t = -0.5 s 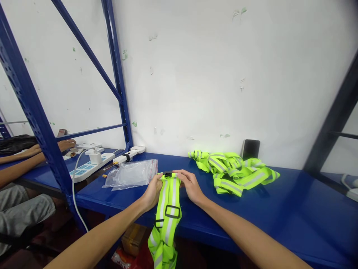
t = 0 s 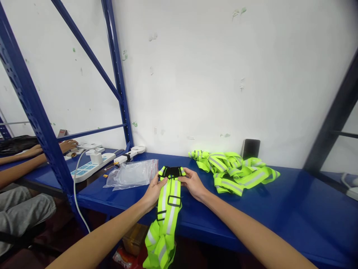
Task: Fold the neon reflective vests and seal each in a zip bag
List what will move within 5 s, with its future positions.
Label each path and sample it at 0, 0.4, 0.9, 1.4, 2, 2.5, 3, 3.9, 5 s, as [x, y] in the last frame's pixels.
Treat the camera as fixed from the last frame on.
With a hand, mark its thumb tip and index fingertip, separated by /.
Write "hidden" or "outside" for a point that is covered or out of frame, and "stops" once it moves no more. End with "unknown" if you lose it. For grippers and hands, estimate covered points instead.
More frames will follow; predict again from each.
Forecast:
neon reflective strap vest: [167, 208] [167, 209] [168, 207] [167, 209] [167, 201] [169, 201] [167, 195] [176, 189] [173, 192]
left hand: [171, 179]/[167, 170] [166, 171]/[172, 173] [170, 180]/[168, 173] [169, 183]/[169, 175] [169, 180]/[164, 168] [174, 192]/[174, 179] [173, 181]/[160, 168] [177, 199]/[178, 174] [173, 193]/[179, 182]
right hand: [178, 178]/[176, 170] [180, 176]/[177, 172] [179, 175]/[174, 172] [178, 180]/[175, 178] [182, 175]/[182, 164] [178, 181]/[178, 163] [178, 175]/[180, 167] [191, 165]/[193, 158] [186, 175]/[182, 163]

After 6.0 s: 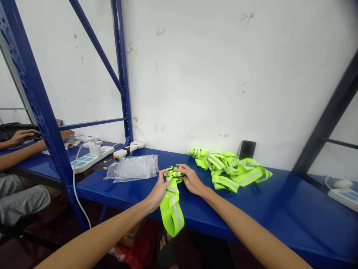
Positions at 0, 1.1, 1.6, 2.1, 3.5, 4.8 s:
neon reflective strap vest: [172, 193] [172, 181] [170, 183] [170, 182] [172, 180] [178, 174]
left hand: [171, 185]/[170, 170] [173, 175]/[167, 169] [169, 170]/[178, 174] [169, 178]/[176, 177] [167, 179]/[164, 170] [152, 171]/[149, 162]
right hand: [187, 179]/[173, 171] [181, 177]/[178, 165] [180, 181]/[169, 171] unknown

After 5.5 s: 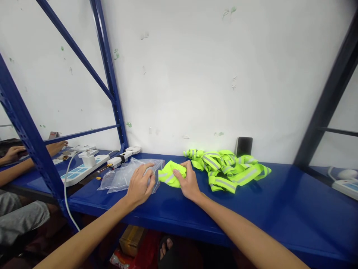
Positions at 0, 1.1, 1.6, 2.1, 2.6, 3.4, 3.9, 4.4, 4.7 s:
neon reflective strap vest: [171, 174] [169, 178] [166, 185] [167, 187] [130, 194] [140, 209] [141, 208] stops
clear zip bag: [140, 176] [141, 178] [141, 196] [142, 197] [137, 196] [145, 204] stops
left hand: [153, 178]/[155, 178] [164, 189]/[165, 168] [164, 199]/[166, 167] [168, 202]/[173, 167] [173, 201]/[184, 176] [163, 179]/[164, 169] [163, 174]/[158, 184] [161, 172]/[159, 180] [161, 170]/[158, 179]
right hand: [175, 171]/[179, 169] [173, 173]/[178, 173] [167, 185]/[171, 178] [166, 180]/[172, 176] [161, 196]/[156, 184] [164, 181]/[162, 186] [164, 184]/[164, 185] [163, 190]/[163, 187] [163, 186]/[166, 182]

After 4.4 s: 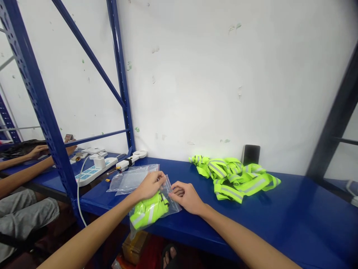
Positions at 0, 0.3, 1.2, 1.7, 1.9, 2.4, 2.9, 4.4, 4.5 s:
neon reflective strap vest: [149, 211] [150, 210] [152, 212] [154, 212] [155, 212] [152, 211] [151, 209] [157, 212] [158, 191]
clear zip bag: [154, 205] [154, 205] [156, 206] [159, 207] [159, 207] [156, 205] [153, 203] [157, 205] [159, 186]
left hand: [168, 176]/[166, 184] [168, 174]/[164, 183] [169, 176]/[166, 184] [173, 184]/[170, 188] [173, 183]/[170, 188] [169, 181]/[169, 187] [166, 179]/[166, 184] [154, 170]/[161, 175] [139, 162]/[146, 164]
right hand: [169, 195]/[170, 192] [169, 190]/[173, 187] [171, 191]/[173, 191] [171, 186]/[172, 190] [171, 185]/[172, 190] [170, 189]/[171, 191] [170, 192]/[172, 195] [171, 184]/[168, 191] [172, 169]/[168, 174]

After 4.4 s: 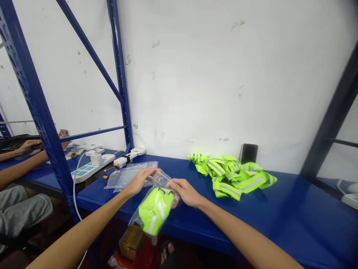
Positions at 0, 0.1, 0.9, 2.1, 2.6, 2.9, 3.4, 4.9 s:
neon reflective strap vest: [156, 209] [157, 188] [152, 158] [156, 155] [152, 155] stops
clear zip bag: [156, 203] [158, 184] [154, 159] [158, 155] [154, 155] stops
neon reflective strap vest: [200, 162] [200, 162] [200, 162] [189, 159] [182, 187] [181, 202] [180, 206] [174, 207]
left hand: [153, 167]/[160, 172] [138, 160]/[145, 161] [143, 181]/[144, 173] [153, 158]/[156, 152] [173, 161]/[176, 154] [175, 194]/[181, 176] [171, 186]/[170, 188] [168, 179]/[169, 180]
right hand: [171, 182]/[167, 188] [171, 167]/[167, 171] [195, 158]/[193, 152] [195, 152]/[195, 149] [188, 171]/[186, 165] [180, 181]/[178, 178] [185, 177]/[180, 170] [179, 184]/[177, 181]

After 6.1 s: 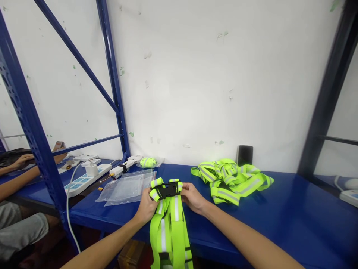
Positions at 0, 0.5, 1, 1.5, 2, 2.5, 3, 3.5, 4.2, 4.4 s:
neon reflective strap vest: [169, 218] [168, 218] [169, 219] [168, 222] [169, 219] [170, 218] [169, 216] [175, 216] stops
left hand: [166, 195]/[163, 193] [161, 191]/[162, 182] [172, 190]/[170, 185] [169, 192]/[168, 185] [166, 185]/[176, 187] [170, 191]/[169, 184] [172, 193]/[172, 186] [179, 196]/[181, 186] [177, 194]/[179, 193] [177, 194]/[178, 194]
right hand: [175, 191]/[172, 190] [178, 187]/[175, 185] [176, 191]/[175, 179] [174, 189]/[172, 180] [177, 186]/[177, 181] [179, 188]/[174, 180] [179, 179]/[173, 179] [182, 179]/[177, 181] [182, 178]/[178, 178] [179, 182]/[176, 178]

